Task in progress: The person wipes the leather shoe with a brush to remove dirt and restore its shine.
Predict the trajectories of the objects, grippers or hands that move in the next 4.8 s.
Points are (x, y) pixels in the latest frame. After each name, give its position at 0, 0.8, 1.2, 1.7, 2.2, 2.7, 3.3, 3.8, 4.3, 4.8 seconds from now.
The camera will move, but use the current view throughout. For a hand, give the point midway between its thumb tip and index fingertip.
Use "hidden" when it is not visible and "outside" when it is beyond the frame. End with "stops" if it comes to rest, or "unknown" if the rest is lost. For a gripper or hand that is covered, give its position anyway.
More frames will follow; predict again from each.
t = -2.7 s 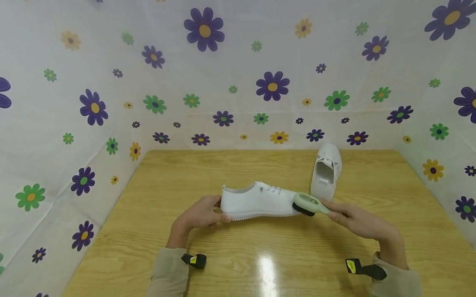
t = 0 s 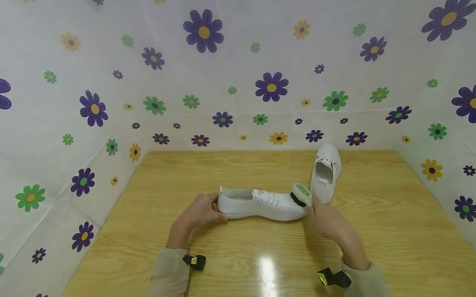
pale green shoe brush: (306, 200) (318, 207) (299, 203) (305, 203) (316, 197) (311, 194) (286, 196) (304, 194) (295, 195) (291, 194)
left hand: (220, 207) (220, 205) (217, 201) (223, 191) (220, 188) stops
right hand: (296, 202) (308, 211) (291, 207) (296, 208) (305, 205) (300, 195) (282, 199) (293, 201) (284, 201) (282, 200)

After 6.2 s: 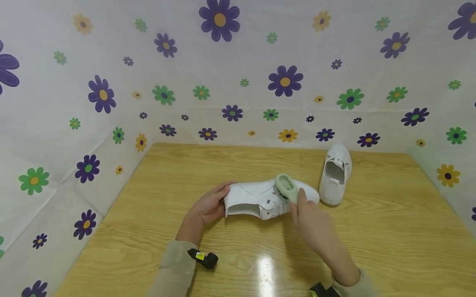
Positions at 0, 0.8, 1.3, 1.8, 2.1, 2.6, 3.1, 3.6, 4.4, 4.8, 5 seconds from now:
pale green shoe brush: (292, 194) (298, 191) (289, 191) (264, 199) (293, 189) (290, 190) (276, 190) (256, 200) (273, 191) (246, 201) (270, 192)
right hand: (285, 195) (284, 187) (281, 190) (262, 194) (281, 187) (277, 189) (267, 188) (253, 194) (262, 189) (244, 197) (259, 190)

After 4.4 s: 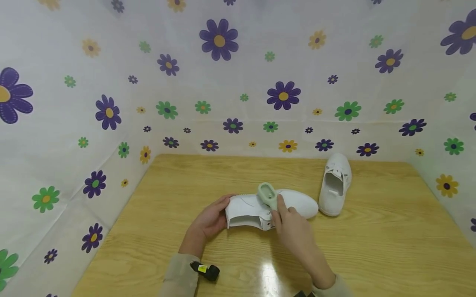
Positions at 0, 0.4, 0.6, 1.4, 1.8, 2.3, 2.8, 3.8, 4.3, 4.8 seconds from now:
pale green shoe brush: (273, 204) (247, 214) (270, 204) (262, 208) (268, 204) (250, 212) (259, 215) (250, 212) (244, 217) (301, 203)
right hand: (263, 202) (245, 210) (260, 203) (256, 205) (257, 203) (246, 209) (256, 209) (246, 209) (241, 212) (291, 202)

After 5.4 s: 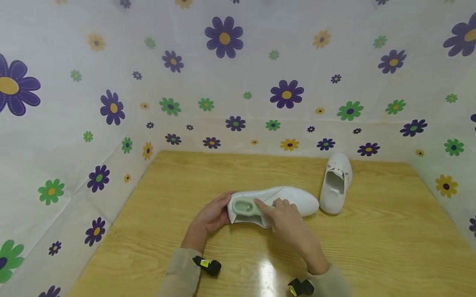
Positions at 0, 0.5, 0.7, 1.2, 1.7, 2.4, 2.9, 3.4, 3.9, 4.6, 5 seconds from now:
pale green shoe brush: (255, 209) (307, 195) (288, 196) (282, 197) (256, 202) (245, 209) (304, 196) (295, 195) (298, 196) (304, 200) (315, 205)
right hand: (254, 204) (297, 193) (281, 194) (274, 193) (250, 197) (245, 202) (290, 193) (287, 191) (293, 193) (297, 199) (306, 203)

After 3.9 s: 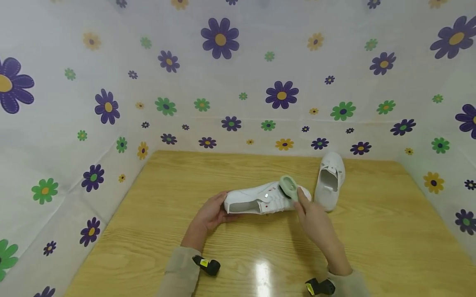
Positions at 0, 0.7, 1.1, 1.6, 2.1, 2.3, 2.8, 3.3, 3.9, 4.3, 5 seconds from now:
white leather shoe: (268, 198) (264, 199) (261, 199) (260, 199) (255, 199) (253, 200) (246, 201) stops
pale green shoe brush: (294, 195) (300, 198) (310, 204) (311, 203) (307, 203) (307, 205) (303, 206) stops
left hand: (225, 190) (221, 190) (218, 192) (221, 197) (216, 197) (214, 197) (208, 199) (207, 199) (208, 197) (208, 197) (208, 206)
right hand: (289, 192) (293, 198) (302, 202) (300, 204) (297, 209) (296, 212) (295, 206) (293, 216) (288, 220) (282, 210) (265, 205)

